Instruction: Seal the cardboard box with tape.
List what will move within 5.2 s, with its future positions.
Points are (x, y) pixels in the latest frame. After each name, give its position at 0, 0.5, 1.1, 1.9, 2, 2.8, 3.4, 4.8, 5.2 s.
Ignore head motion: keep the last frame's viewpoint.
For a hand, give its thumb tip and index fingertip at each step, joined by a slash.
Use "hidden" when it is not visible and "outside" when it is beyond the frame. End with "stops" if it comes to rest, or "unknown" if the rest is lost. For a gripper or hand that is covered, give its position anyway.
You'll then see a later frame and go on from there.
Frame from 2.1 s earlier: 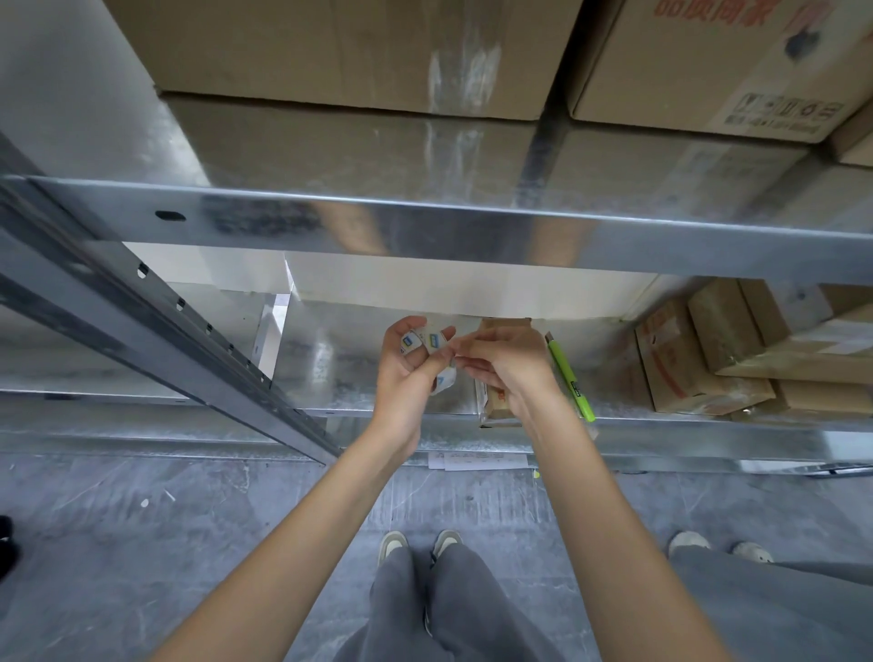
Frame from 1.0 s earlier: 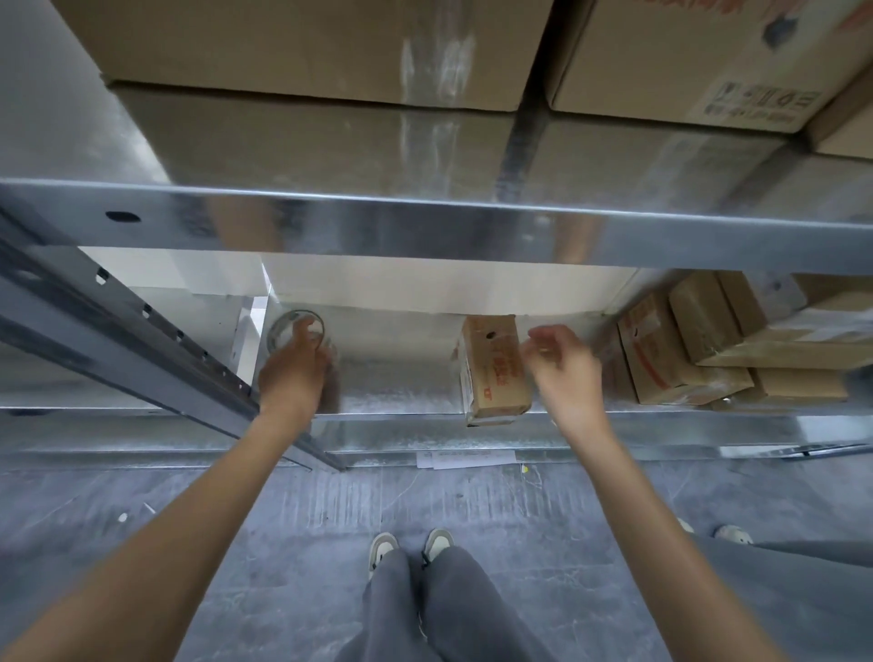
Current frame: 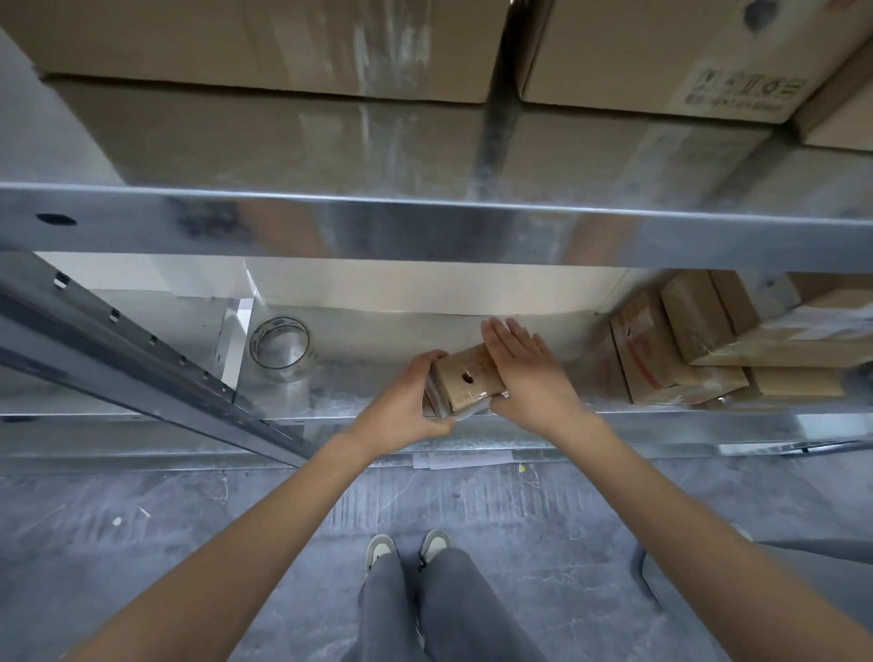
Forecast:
small cardboard box with red print: (471, 381) (486, 367) (479, 374) (484, 371) (485, 370) (476, 348) (476, 346) (468, 369) (472, 372)
left hand: (458, 421)/(447, 355) (444, 411)/(446, 361) (444, 371)/(424, 342) (449, 395)/(438, 337) (450, 394)/(438, 334) (426, 319)/(442, 319) (430, 310)/(444, 315) (424, 349)/(436, 334) (426, 347)/(447, 343)
right hand: (496, 394)/(488, 318) (479, 426)/(454, 356) (466, 429)/(469, 323) (460, 468)/(458, 387) (465, 453)/(469, 373) (423, 344)/(435, 297) (486, 354)/(498, 304) (426, 365)/(447, 317) (471, 422)/(442, 380)

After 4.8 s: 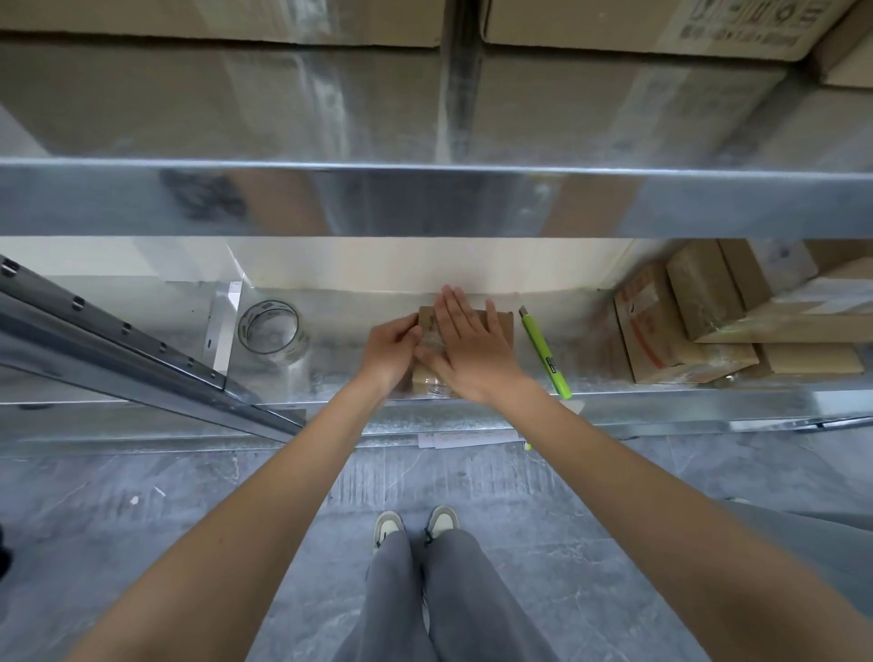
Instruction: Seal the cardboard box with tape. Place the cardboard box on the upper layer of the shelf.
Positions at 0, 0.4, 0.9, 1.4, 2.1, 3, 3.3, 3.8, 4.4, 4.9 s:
small cardboard box with red print: (461, 351) (465, 353) (464, 358) (482, 362) (786, 528) hidden outside outside stops
left hand: (416, 331)/(429, 315) (418, 329)/(440, 324) (404, 327)/(427, 348) (416, 349)/(450, 348) (662, 532)/(732, 559) unknown
right hand: (418, 347)/(440, 297) (466, 405)/(435, 363) (518, 349)/(514, 359) (552, 361)/(525, 373) outside unknown

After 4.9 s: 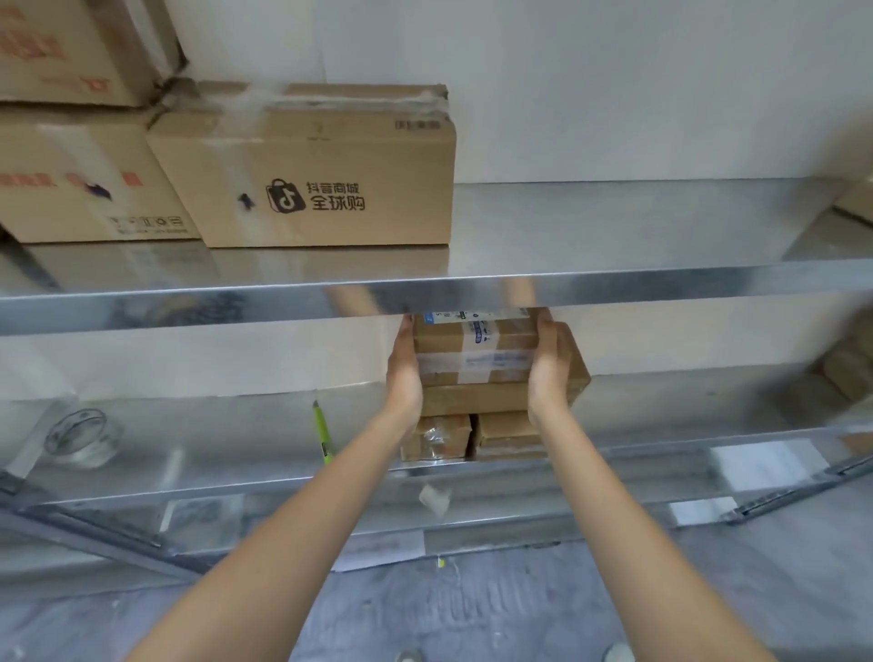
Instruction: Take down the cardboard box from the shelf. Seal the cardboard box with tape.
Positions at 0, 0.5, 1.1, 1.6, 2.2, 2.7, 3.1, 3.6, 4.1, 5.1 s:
roll of clear tape: (82, 438) (82, 438) (82, 438) (82, 438) (82, 438) (82, 438) (82, 438) (80, 435) (155, 409) (157, 439)
cardboard box with white and blue label and printed tape: (475, 347) (333, 358) (172, 388) (187, 427) (166, 420) (153, 421) (175, 434) (178, 434) (163, 430) (163, 430)
left hand: (407, 315)/(430, 323) (253, 346)/(286, 344) (104, 368)/(126, 361) (137, 419)/(141, 420) (121, 402)/(135, 416) (109, 394)/(127, 401) (128, 435)/(135, 412) (72, 451)/(84, 447) (147, 419)/(149, 420) (136, 444)/(139, 470)
right hand: (543, 316)/(531, 318) (396, 335)/(399, 321) (236, 377)/(239, 370) (242, 422)/(247, 417) (222, 398)/(238, 407) (222, 391)/(228, 403) (229, 436)/(247, 418) (235, 436)/(251, 419) (213, 377)/(224, 391) (180, 402)/(180, 402)

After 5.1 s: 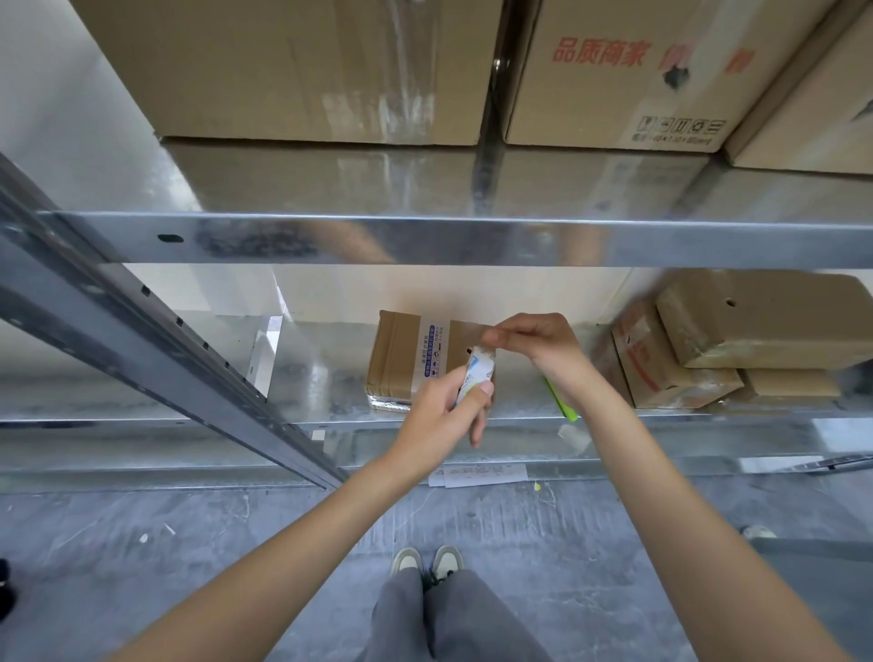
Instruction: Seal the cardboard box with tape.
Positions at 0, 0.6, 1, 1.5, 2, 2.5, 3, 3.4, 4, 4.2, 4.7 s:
roll of clear tape: (476, 375) (463, 441) (474, 445) (464, 443) (469, 431) (469, 434) (463, 442) (454, 443) (442, 440) stops
left hand: (489, 382)/(480, 408) (476, 400)/(478, 413) (480, 405)/(482, 413) (478, 406)/(468, 385) (476, 395)/(472, 375) (476, 399)/(474, 393) (481, 409)/(438, 364) (471, 411)/(435, 364) (469, 414)/(440, 364) (469, 414)/(439, 366) (468, 411)/(429, 359)
right hand: (487, 337)/(485, 337) (498, 322)/(500, 317) (481, 311)/(479, 308) (484, 307)/(482, 316) (473, 305)/(473, 308) (472, 316)/(473, 318) (469, 327)/(468, 322) (473, 338)/(462, 328) (471, 423)/(478, 336) (470, 413)/(468, 358) (464, 433)/(457, 358)

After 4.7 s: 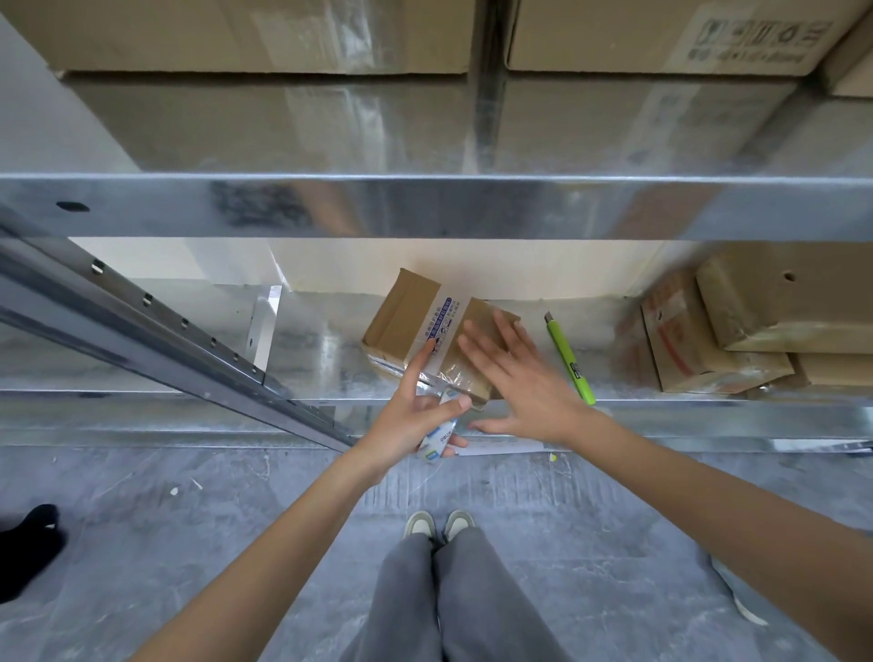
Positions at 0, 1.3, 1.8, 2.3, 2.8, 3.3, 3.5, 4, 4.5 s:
roll of clear tape: (436, 430) (443, 424) (394, 410) (427, 342) (410, 351) (385, 374) (386, 374) (417, 346) (456, 344)
cardboard box with white and blue label and printed tape: (439, 338) (432, 338) (434, 336) (453, 329) (448, 325) (445, 324) (445, 323) (434, 318) (458, 328)
left hand: (471, 397)/(431, 337) (454, 421)/(455, 449) (392, 412)/(369, 384) (398, 353)/(415, 340) (376, 362)/(396, 349) (367, 384)/(383, 381) (390, 381)/(397, 377) (409, 345)/(417, 349) (421, 344)/(414, 329)
right hand: (468, 417)/(463, 336) (465, 402)/(471, 312) (460, 388)/(480, 340) (478, 363)/(483, 345) (426, 394)/(493, 337) (427, 385)/(437, 342) (419, 387)/(435, 341) (445, 367)/(488, 327) (458, 372)/(494, 328)

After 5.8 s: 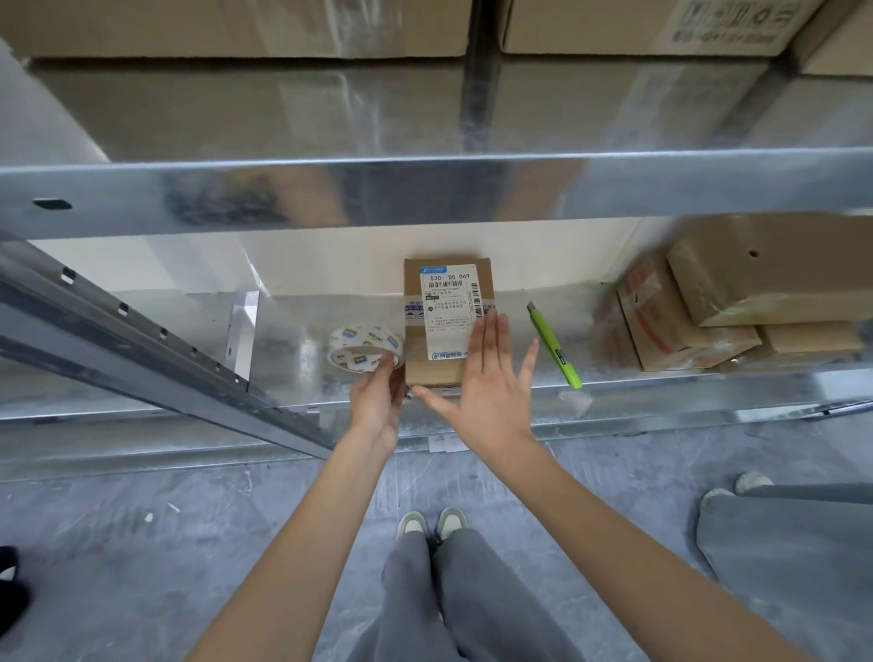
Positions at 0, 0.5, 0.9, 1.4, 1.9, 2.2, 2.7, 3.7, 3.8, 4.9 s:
roll of clear tape: (366, 349) (373, 345) (427, 315) (466, 316) (395, 332) (398, 335) (430, 326) (458, 340) (473, 333) (434, 349)
cardboard box with white and blue label and printed tape: (449, 321) (454, 316) (456, 312) (471, 314) (470, 320) (473, 316) (457, 313) (458, 324) stops
left hand: (393, 356)/(402, 356) (394, 354)/(402, 351) (414, 317)/(418, 336) (428, 314)/(422, 310) (353, 331)/(359, 328) (359, 334)/(365, 329) (441, 330)/(444, 334) (447, 348)/(424, 283) (496, 348)/(468, 261) (488, 344)/(460, 354)
right hand: (415, 383)/(484, 317) (405, 382)/(430, 317) (427, 358)/(474, 309) (452, 361)/(488, 312) (447, 371)/(496, 312) (412, 371)/(474, 311) (450, 357)/(474, 313) (481, 367)/(484, 339) (478, 369)/(481, 345) (468, 378)/(488, 334)

